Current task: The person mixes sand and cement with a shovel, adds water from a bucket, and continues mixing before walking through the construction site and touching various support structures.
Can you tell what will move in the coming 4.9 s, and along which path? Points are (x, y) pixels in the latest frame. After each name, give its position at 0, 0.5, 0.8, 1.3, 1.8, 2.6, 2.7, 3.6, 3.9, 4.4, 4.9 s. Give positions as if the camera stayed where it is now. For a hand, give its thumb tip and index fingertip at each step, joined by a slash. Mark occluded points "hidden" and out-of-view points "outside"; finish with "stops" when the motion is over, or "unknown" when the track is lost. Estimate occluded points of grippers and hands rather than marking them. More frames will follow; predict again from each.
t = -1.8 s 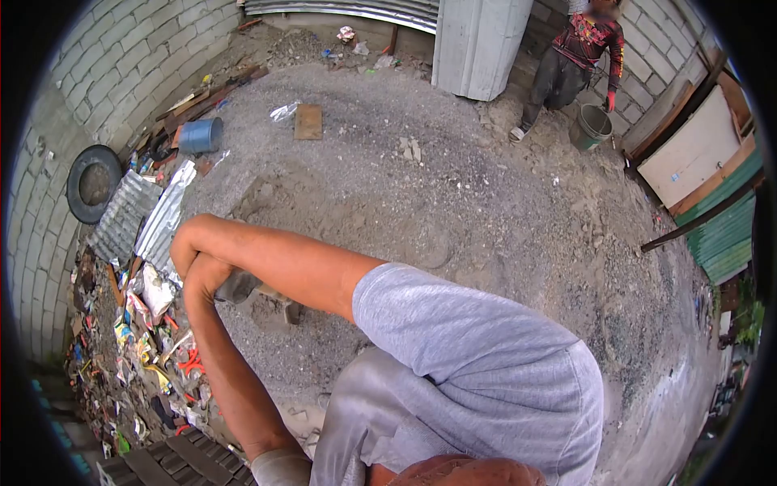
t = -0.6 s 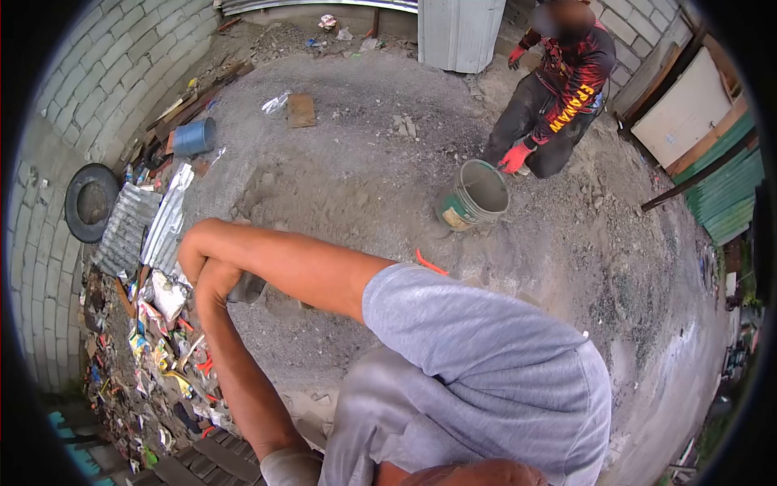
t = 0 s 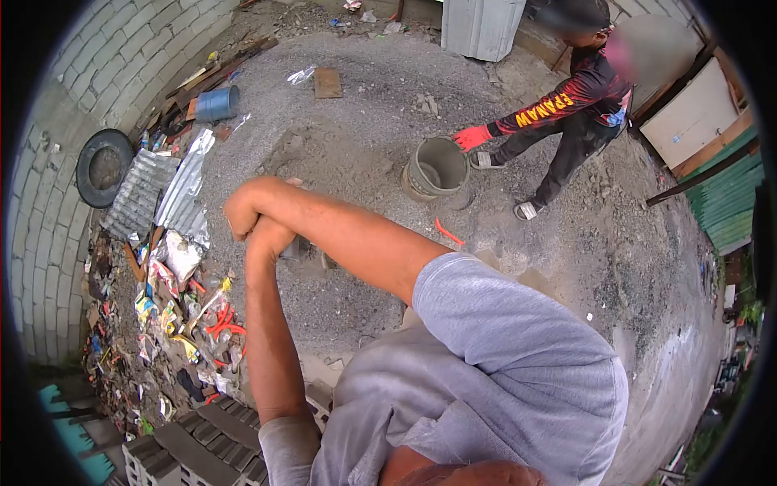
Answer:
wooden-shafted shovel with D-grip: (299, 247) (264, 313) (258, 330) (264, 335) (286, 287) (331, 194) (329, 194) (317, 203) (322, 202) (319, 196) (362, 181)
left hand: (306, 204)/(300, 179) (268, 273)/(259, 244) (259, 292)/(249, 266) (271, 297)/(262, 270) (286, 262)/(278, 239) (311, 157)/(295, 149) (307, 157)/(292, 149) (289, 170)/(277, 167) (295, 169)/(283, 166) (291, 155)/(272, 138) (359, 100)/(354, 97)
right hand: (245, 234)/(251, 227) (225, 303)/(230, 295) (226, 322)/(229, 315) (234, 327)/(234, 323) (211, 258)/(212, 252) (455, 246)/(454, 245) (463, 245)/(462, 246) (447, 255)/(448, 256) (447, 256)/(447, 257) (448, 256)/(448, 257) (522, 327)/(520, 325)

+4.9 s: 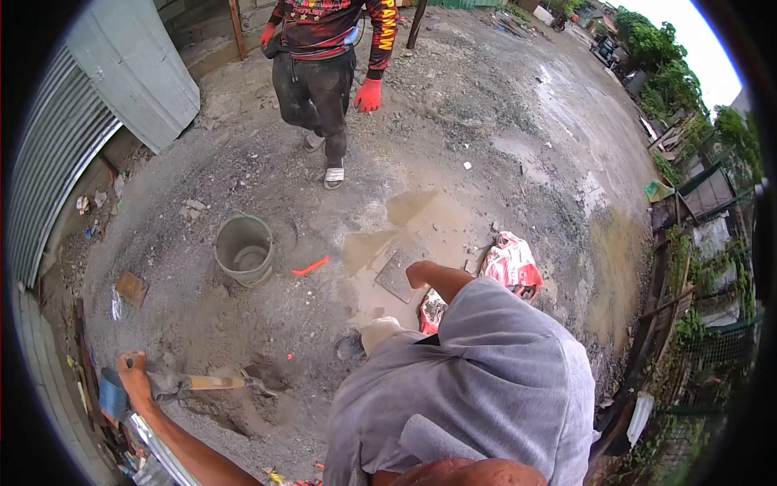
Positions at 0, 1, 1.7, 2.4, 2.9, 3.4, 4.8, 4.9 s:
wooden-shafted shovel with D-grip: (209, 383) (311, 466) (343, 479) (258, 415) (269, 409) (226, 400) (243, 397) (254, 396)
left hand: (138, 350)/(136, 351) outside outside (313, 470)/(317, 473) (335, 485)/outside (273, 481)/(271, 485) (299, 444)/(306, 446) (321, 448)/(327, 450)
right hand: (424, 281)/(421, 279) (290, 445)/(303, 442) (327, 473)/(330, 469) (247, 406)/(247, 404) (254, 396)/(255, 393) (209, 352)/(217, 354) (232, 392)/(233, 390) (241, 396)/(242, 394)

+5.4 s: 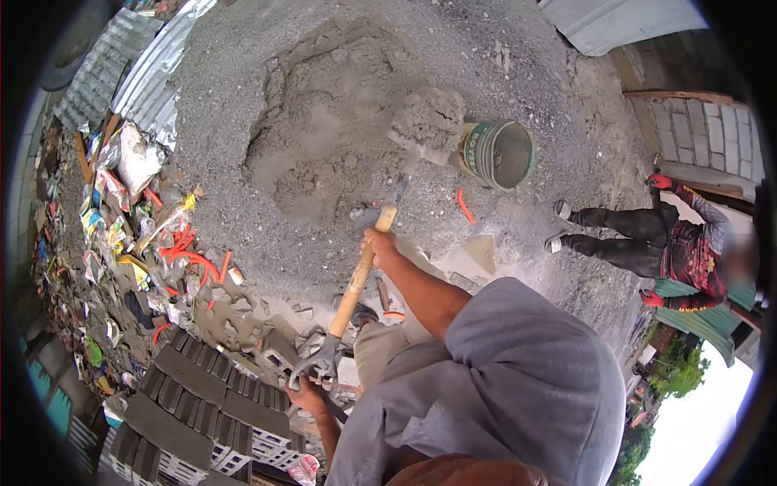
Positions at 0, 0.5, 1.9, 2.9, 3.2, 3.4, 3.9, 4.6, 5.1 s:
wooden-shafted shovel with D-grip: (367, 260) (428, 278) (254, 243) (399, 274) (443, 273) (443, 270) (385, 281) (279, 176) (319, 226)
left hand: (301, 371)/(295, 371) (325, 352)/(321, 351) (266, 367)/(266, 370) (316, 360)/(312, 358) (347, 336)/(347, 340) (348, 329)/(348, 331) (325, 377)/(326, 379) (278, 289)/(279, 291) (310, 338)/(307, 340)
right hand: (364, 227)/(367, 230) (443, 240)/(444, 242) (242, 218)/(247, 221) (408, 231)/(408, 234) (458, 241)/(467, 245) (455, 242)/(467, 244) (386, 246)/(389, 246) (272, 149)/(276, 149) (307, 203)/(310, 204)

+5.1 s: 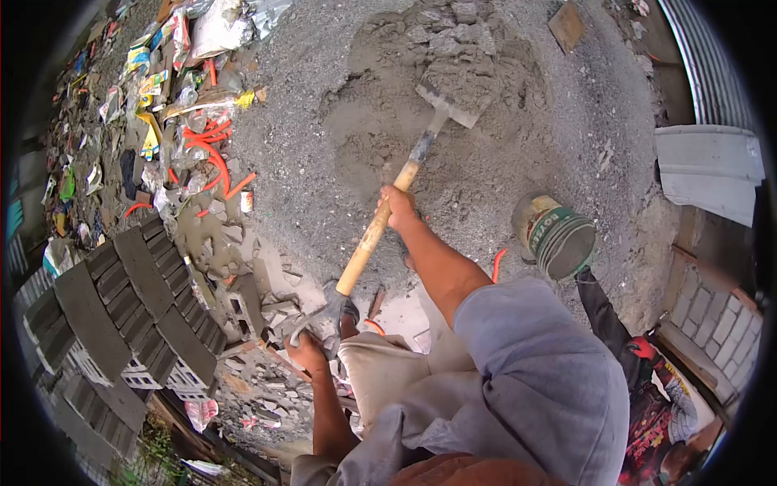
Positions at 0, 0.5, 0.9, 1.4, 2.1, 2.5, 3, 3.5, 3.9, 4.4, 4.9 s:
wooden-shafted shovel with D-grip: (382, 216) (431, 329) (471, 333) (444, 325) (381, 162) (369, 224) (416, 326) (472, 331) (476, 332) (318, 329) (332, 184)
left hand: (303, 327)/(297, 325) (299, 375)/(291, 369) (348, 353)/(351, 351) (307, 364)/(307, 365) (312, 285)/(315, 288) (298, 338)/(294, 334) (294, 383)/(288, 376) (350, 350)/(353, 349) (333, 345)/(330, 351) (258, 435)/(263, 441) (279, 307)/(279, 308)
right hand: (382, 183)/(385, 187) (461, 288)/(462, 291) (496, 308)/(503, 312) (470, 293)/(470, 293) (377, 127)/(382, 130) (369, 189)/(372, 192) (440, 290)/(440, 293) (495, 309)/(498, 315) (504, 303)/(502, 302) (315, 298)/(319, 302) (325, 147)/(331, 152)

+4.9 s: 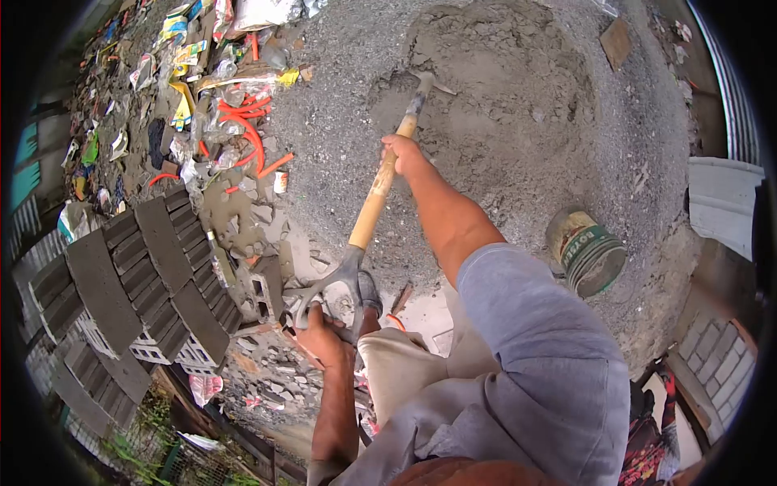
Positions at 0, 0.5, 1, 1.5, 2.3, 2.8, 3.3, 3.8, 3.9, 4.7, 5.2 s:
wooden-shafted shovel with D-grip: (385, 176) (376, 227) (444, 318) (504, 337) (389, 313) (478, 152) (455, 266) (495, 351) (501, 344) (409, 473) outside
left hand: (316, 302)/(316, 302) (301, 346)/(297, 343) (311, 366)/(306, 359) (382, 341)/(382, 342) (289, 399)/(283, 394) (387, 240)/(380, 239) (314, 344)/(307, 339) (360, 353)/(360, 349) (371, 342)/(371, 339) outside outside
right hand: (377, 136)/(383, 142) (375, 191)/(377, 195) (469, 284)/(470, 287) (527, 318)/(529, 323) (398, 275)/(400, 280) (481, 116)/(482, 121) (470, 230)/(470, 236) (522, 326)/(521, 329) (525, 321)/(526, 325) (462, 358)/(461, 351) (432, 443)/(428, 426)

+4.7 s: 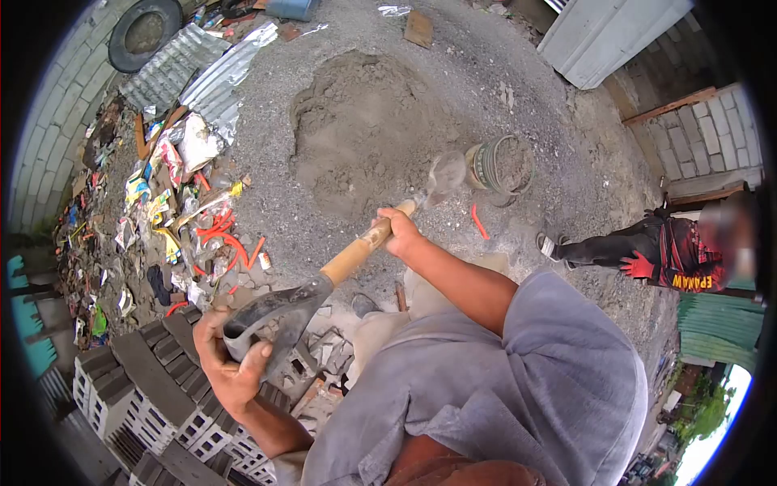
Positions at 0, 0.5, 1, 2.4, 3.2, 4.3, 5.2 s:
wooden-shafted shovel with D-grip: (367, 244) (360, 252) (507, 190) (504, 151) (516, 147) (501, 137) (498, 152)
left hand: (265, 341)/(215, 308) (365, 303)/(333, 259) (541, 136)/(531, 103) (513, 88)/(503, 70) (521, 84)/(511, 70) (509, 85)/(500, 71) (500, 90)/(489, 73)
right hand: (379, 206)/(381, 208) (370, 223)/(371, 229) (517, 116)/(497, 86) (491, 77)/(479, 65) (487, 64)/(474, 52) (484, 61)/(470, 49) (486, 72)/(471, 58)

